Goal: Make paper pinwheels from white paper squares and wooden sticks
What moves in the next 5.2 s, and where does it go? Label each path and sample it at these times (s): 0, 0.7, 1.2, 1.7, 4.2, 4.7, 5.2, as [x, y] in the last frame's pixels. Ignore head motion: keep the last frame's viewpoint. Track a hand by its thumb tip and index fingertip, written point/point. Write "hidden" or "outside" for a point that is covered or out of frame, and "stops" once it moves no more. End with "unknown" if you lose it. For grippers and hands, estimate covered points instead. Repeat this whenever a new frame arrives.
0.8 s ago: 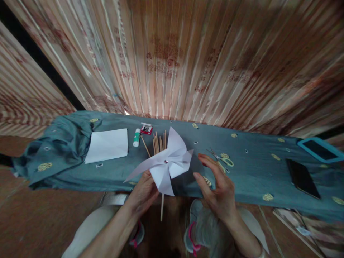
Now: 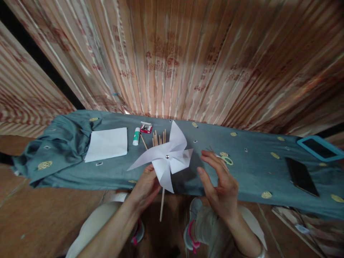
white paper pinwheel on a wooden stick: [167, 158] [184, 181] [182, 203] [189, 212] [187, 222] [186, 189] [171, 155]
left hand: [172, 166]/[172, 159] [187, 184]/[185, 184] [183, 191]/[187, 192] [178, 199]/[192, 197] [181, 201]/[183, 205] [176, 190]/[183, 190] [174, 172]/[172, 169]
right hand: [201, 169]/[201, 158] [186, 182]/[187, 175] [193, 198]/[191, 185] [210, 212]/[193, 192] unknown

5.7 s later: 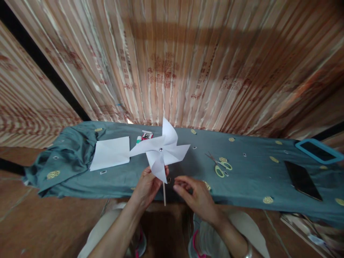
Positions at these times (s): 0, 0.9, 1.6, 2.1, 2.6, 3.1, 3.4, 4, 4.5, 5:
white paper pinwheel on a wooden stick: [161, 150] [172, 138] [176, 142] [174, 141] [174, 142] [177, 144] [175, 143] [179, 143] [176, 142] [189, 141]
left hand: [166, 169]/[163, 158] [173, 169]/[171, 166] [175, 172]/[172, 169] [174, 172]/[171, 166] [172, 172]/[170, 167] [174, 173]/[171, 169] [172, 172]/[170, 168] [173, 172]/[171, 169] [177, 173]/[175, 169] [189, 173]/[186, 169]
right hand: [176, 186]/[174, 184] [188, 179]/[183, 176] [201, 155]/[195, 135] [209, 161]/[198, 146] [202, 161]/[190, 153] [212, 145]/[198, 126] [195, 196]/[180, 195] [206, 151]/[193, 136] [181, 197]/[177, 191] [180, 192]/[179, 198]

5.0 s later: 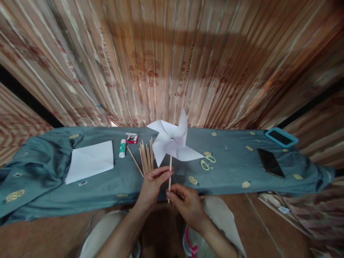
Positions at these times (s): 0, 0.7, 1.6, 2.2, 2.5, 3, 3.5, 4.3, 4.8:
white paper pinwheel on a wooden stick: [173, 140] [218, 135] [237, 141] [237, 140] [236, 140] [237, 140] [237, 139] [188, 134] [165, 140]
left hand: [174, 172]/[171, 168] [175, 169]/[171, 162] [176, 172]/[171, 165] [174, 173]/[171, 167] [174, 173]/[170, 166] [172, 173]/[168, 167] [174, 173]/[171, 168] [169, 157]/[168, 154] [177, 169]/[177, 169]
right hand: [167, 192]/[166, 198] [213, 174]/[212, 181] [240, 166]/[241, 166] [248, 165]/[251, 167] [251, 164]/[255, 167] [250, 164]/[254, 166] [249, 165]/[253, 165] [204, 171]/[202, 172] [179, 186]/[177, 187]

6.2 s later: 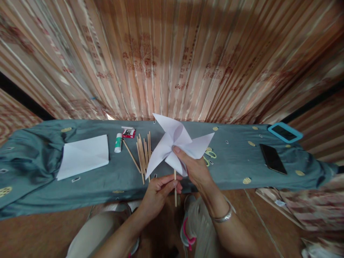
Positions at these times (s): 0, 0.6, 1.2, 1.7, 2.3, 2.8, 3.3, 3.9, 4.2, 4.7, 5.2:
white paper pinwheel on a wooden stick: [174, 147] [174, 150] [174, 150] [174, 151] [173, 151] [170, 146] [167, 139] [212, 130] [240, 131] [242, 133] [241, 135]
left hand: [181, 181]/[183, 184] [177, 178]/[180, 188] [175, 177]/[179, 187] [175, 176]/[178, 187] [175, 177]/[178, 186] [179, 173]/[180, 177] [182, 167]/[182, 165] [187, 171]/[183, 161] [184, 172]/[179, 164] [181, 173]/[176, 165] [180, 173]/[176, 165]
right hand: [173, 148]/[172, 147] [174, 151]/[171, 150] [174, 151]/[173, 150] [174, 151]/[172, 149] [173, 149]/[171, 147] [179, 150]/[173, 145] [179, 185]/[177, 186] [212, 171]/[209, 175] [237, 161]/[237, 167] [243, 161]/[243, 166] [250, 162]/[250, 169]

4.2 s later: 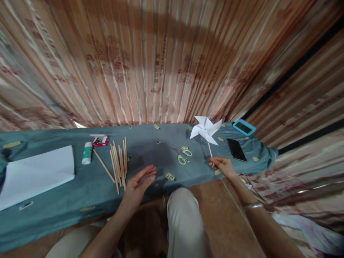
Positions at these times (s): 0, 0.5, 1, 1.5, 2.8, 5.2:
white paper pinwheel on a wooden stick: [205, 130] [210, 132] [210, 134] stops
left hand: [156, 175]/[155, 168] [153, 177]/[152, 169] [153, 177]/[151, 169] [153, 178]/[152, 169] [131, 184]/[132, 176] [29, 186]/[32, 188]
right hand: [207, 157]/[208, 162] [214, 156]/[214, 161] [220, 156]/[220, 162] [222, 156]/[225, 157] [175, 158]/[174, 156] [149, 167]/[145, 163]

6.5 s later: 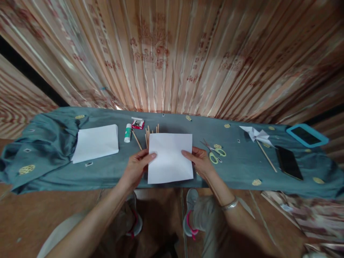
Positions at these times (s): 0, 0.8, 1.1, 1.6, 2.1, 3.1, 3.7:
white paper square: [170, 158] [174, 161] [178, 157] [180, 155] [174, 152] [169, 150] [170, 151]
left hand: [159, 155]/[156, 152] [164, 164]/[161, 148] [169, 168]/[170, 154] [172, 177]/[180, 168] [168, 175]/[175, 159] [172, 175]/[180, 166] [175, 179]/[180, 169]
right hand: [182, 153]/[180, 150] [190, 181]/[178, 170] [193, 177]/[182, 171] [192, 168]/[190, 170] [181, 153]/[179, 155] [177, 149]/[176, 147] [178, 149]/[176, 147]

